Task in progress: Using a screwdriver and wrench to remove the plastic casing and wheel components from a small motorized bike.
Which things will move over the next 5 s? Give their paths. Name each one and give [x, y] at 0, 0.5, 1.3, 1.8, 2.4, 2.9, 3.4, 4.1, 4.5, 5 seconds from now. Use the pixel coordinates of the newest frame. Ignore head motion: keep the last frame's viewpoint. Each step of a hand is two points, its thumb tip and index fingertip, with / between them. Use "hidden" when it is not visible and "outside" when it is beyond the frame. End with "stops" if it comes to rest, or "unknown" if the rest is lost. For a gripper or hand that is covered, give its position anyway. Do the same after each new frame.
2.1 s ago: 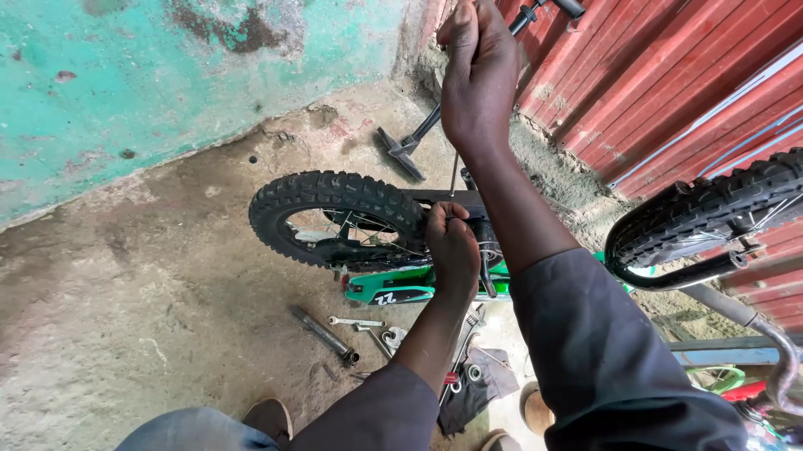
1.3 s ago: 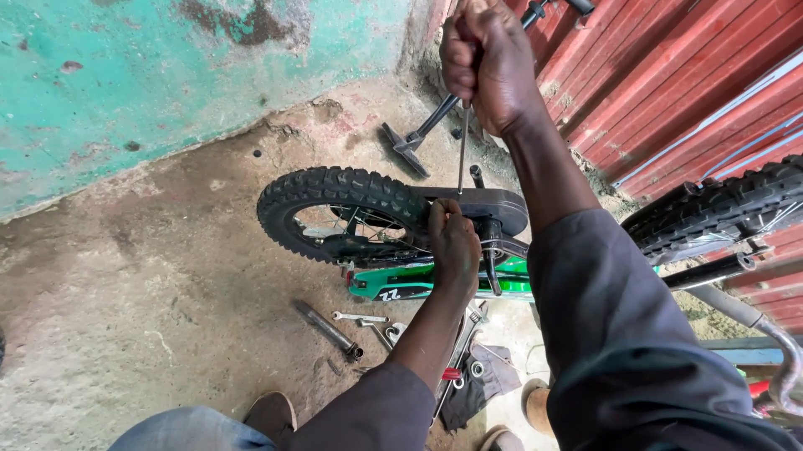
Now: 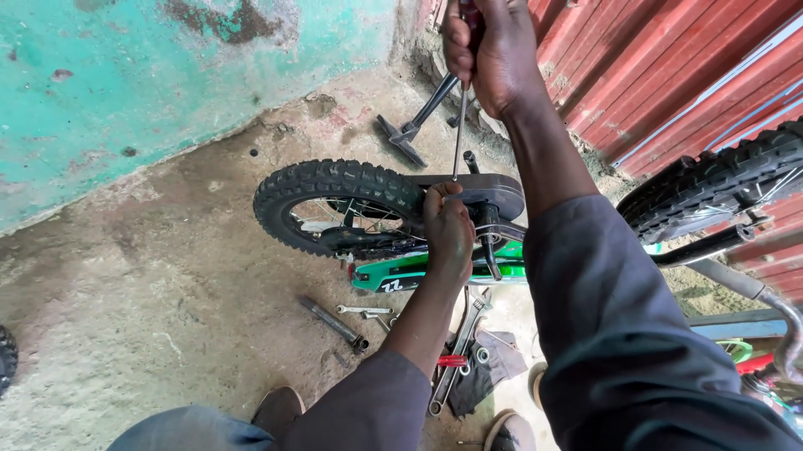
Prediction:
large red-handled screwdriver: [465, 90] [459, 92] [462, 110] [463, 118] [465, 132] [464, 133] [458, 95] [450, 115] [464, 122] [474, 90]
right hand: outside/[458, 33] outside/[444, 17] [325, 78]/[328, 86] outside/[465, 14] [482, 8]/[480, 28] [493, 24]/[489, 31] [448, 0]/[466, 10] [429, 25]/[417, 23] [460, 3]/[452, 29] outside/[460, 30]

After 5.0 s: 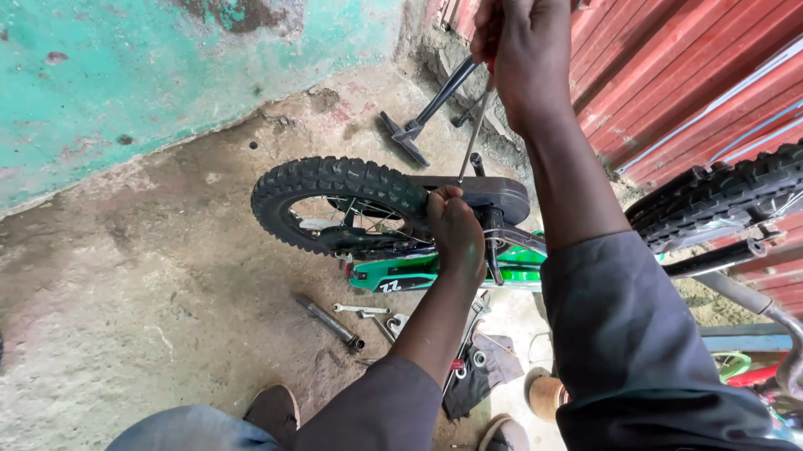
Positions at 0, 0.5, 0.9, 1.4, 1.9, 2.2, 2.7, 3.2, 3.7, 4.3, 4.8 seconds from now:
large red-handled screwdriver: [489, 85] [497, 72] [498, 71] [480, 84] [486, 76] [492, 65] [482, 74] [477, 71] [503, 69] [478, 75] [473, 81]
right hand: outside/[478, 20] outside/[477, 11] outside outside/[486, 14] outside/[514, 6] outside outside/[470, 13] outside/[456, 11] outside/[507, 17] outside/[464, 27] outside/[475, 24]

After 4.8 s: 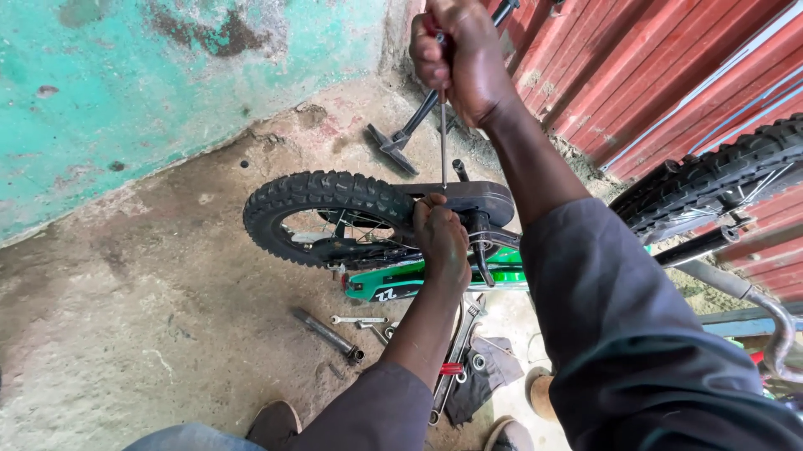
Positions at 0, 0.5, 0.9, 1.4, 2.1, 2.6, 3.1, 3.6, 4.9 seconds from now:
large red-handled screwdriver: [442, 95] [443, 96] [460, 130] [443, 112] [436, 99] [439, 94] [432, 81] [443, 75] [450, 73]
left hand: [449, 219]/[444, 200] [450, 219]/[447, 199] [450, 223]/[444, 200] [422, 185]/[424, 187] [424, 49]/[448, 41] [440, 78]/[453, 48] [453, 78]/[447, 65] [453, 78]/[450, 84] [446, 86]/[450, 88]
right hand: [440, 1]/[438, 44] outside/[420, 12] [473, 5]/[468, 7] [414, 22]/[421, 7] [405, 26]/[409, 2] [421, 15]/[442, 22] [411, 17]/[408, 3] [421, 15]/[425, 6] [438, 27]/[434, 35]

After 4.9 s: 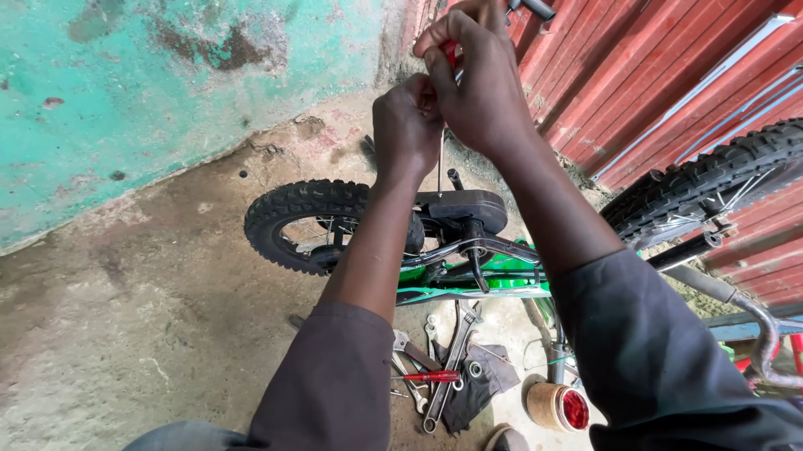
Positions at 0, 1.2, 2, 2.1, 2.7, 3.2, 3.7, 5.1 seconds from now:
large red-handled screwdriver: [445, 94] [458, 122] [494, 143] [503, 148] [519, 166] [561, 211] [552, 219] [516, 255]
left hand: [442, 105]/[445, 107] [417, 179]/[426, 180] [414, 208]/[409, 200] [401, 213]/[393, 207] [418, 213]/[418, 217] [426, 252]/[411, 256] [417, 249]/[401, 266] [508, 238]/[525, 222]
right hand: [434, 52]/[430, 60] [459, 67]/[471, 42] [505, 96]/[527, 80] [511, 96]/[542, 84] [533, 127]/[565, 120] [574, 170]/[606, 160] [562, 178]/[586, 166] [510, 227]/[514, 240]

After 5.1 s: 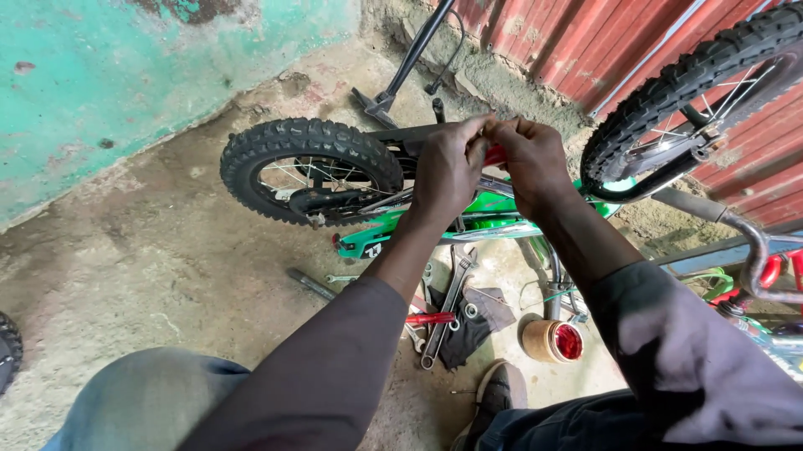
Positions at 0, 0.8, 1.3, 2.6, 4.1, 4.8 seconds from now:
large red-handled screwdriver: [489, 155] [477, 171] [455, 156] [528, 244] [517, 273] [514, 275]
left hand: [481, 140]/[496, 120] [468, 157]/[485, 158] [438, 150]/[457, 149] [513, 225]/[522, 235] [505, 261]/[516, 268] [502, 263]/[512, 271]
right hand: [481, 127]/[486, 140] [502, 152]/[493, 154] [542, 155]/[531, 158] [563, 283]/[563, 288] [532, 302]/[543, 305] [554, 295]/[555, 301]

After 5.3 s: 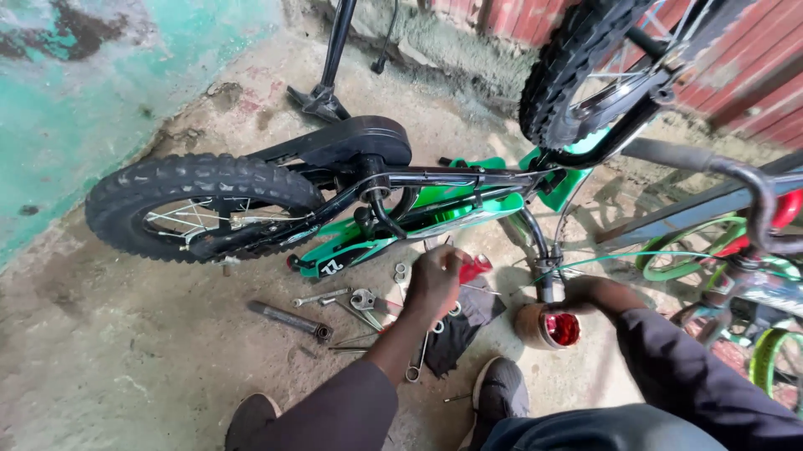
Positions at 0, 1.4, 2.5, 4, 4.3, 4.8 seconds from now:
small silver open-ended wrench: [321, 296] [321, 296] [321, 296] [306, 328] [297, 331] [267, 363]
left hand: [455, 256]/[471, 265] [327, 210]/[335, 217] [367, 226]/[382, 198] [343, 342]/[342, 328] [331, 329]/[338, 319] [251, 274]/[265, 264]
right hand: [545, 314]/[575, 307] [382, 237]/[392, 238] [380, 222]/[394, 230] [371, 322]/[377, 320] [370, 306]/[375, 314] [375, 309]/[382, 312]

